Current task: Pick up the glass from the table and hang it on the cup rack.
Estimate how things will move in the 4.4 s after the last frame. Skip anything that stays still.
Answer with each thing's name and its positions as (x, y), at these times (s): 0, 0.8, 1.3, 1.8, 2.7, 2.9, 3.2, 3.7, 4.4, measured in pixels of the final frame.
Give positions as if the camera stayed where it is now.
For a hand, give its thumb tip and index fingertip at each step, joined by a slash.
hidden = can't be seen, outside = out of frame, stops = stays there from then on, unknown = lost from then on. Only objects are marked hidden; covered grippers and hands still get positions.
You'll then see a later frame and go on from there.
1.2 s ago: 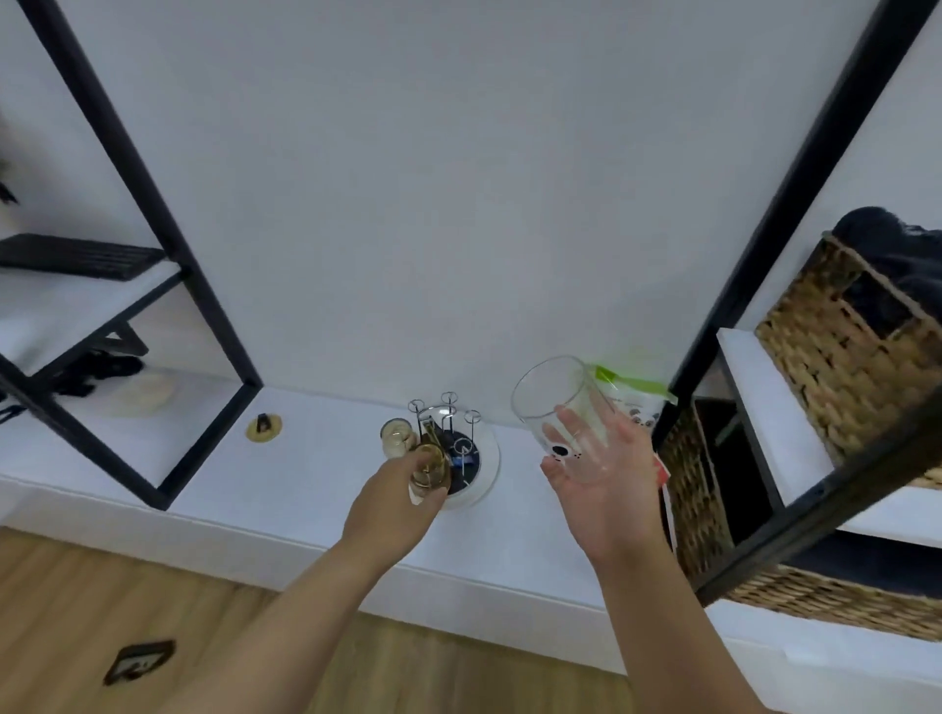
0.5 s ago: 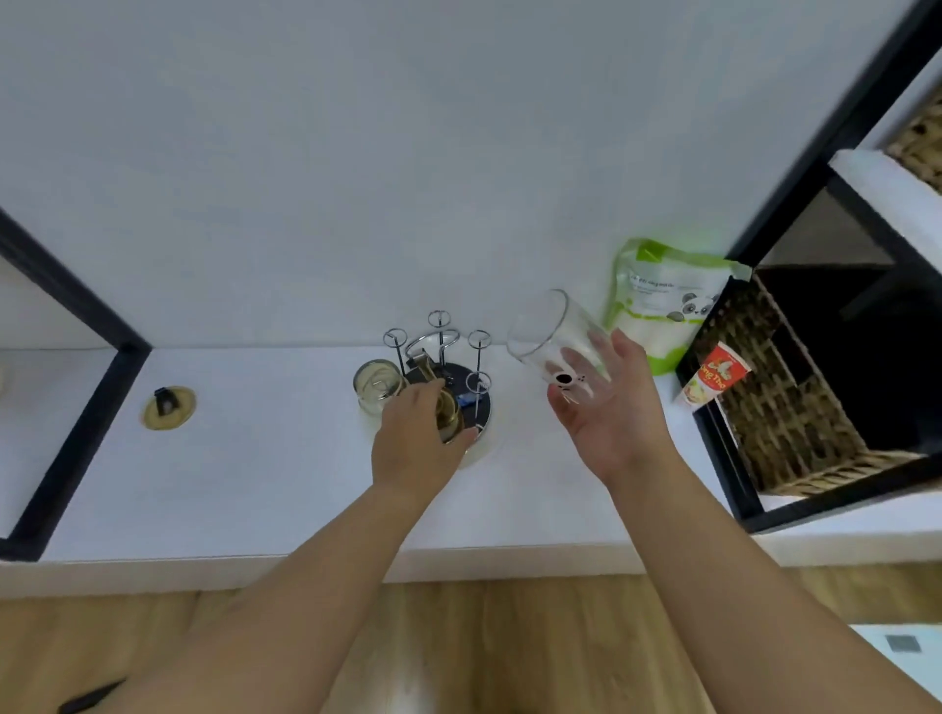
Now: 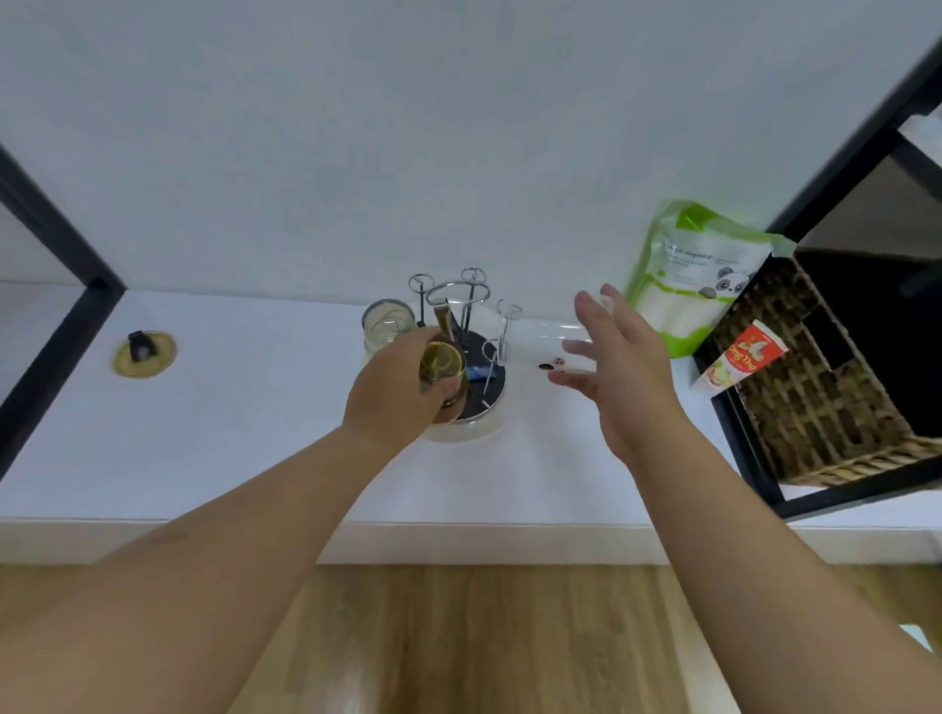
clear drinking glass: (551, 346) (411, 375) (412, 386) (421, 392) (468, 374) (479, 369) (497, 363) stops
amber glass mug: (443, 377) (409, 360) (410, 361) (407, 368) (456, 381) (449, 381) stops
metal cup rack with round base: (469, 368) (469, 368) (469, 368) (469, 368) (453, 350) stops
pale tinted glass: (389, 327) (389, 327) (389, 327) (389, 327) (398, 352) (394, 347) stops
left hand: (455, 378)/(440, 332) (419, 362)/(411, 300) (421, 360)/(409, 303) (417, 359)/(409, 324) (410, 355)/(404, 310) (404, 348)/(403, 304) (402, 342)/(398, 295) (429, 373)/(398, 321) (401, 386)/(389, 318)
right hand: (584, 296)/(604, 289) (440, 365)/(461, 294) (442, 394)/(453, 336) (447, 388)/(458, 333) (450, 398)/(472, 318) (440, 401)/(462, 336) (434, 398)/(461, 335) (453, 379)/(485, 329) (435, 397)/(465, 347)

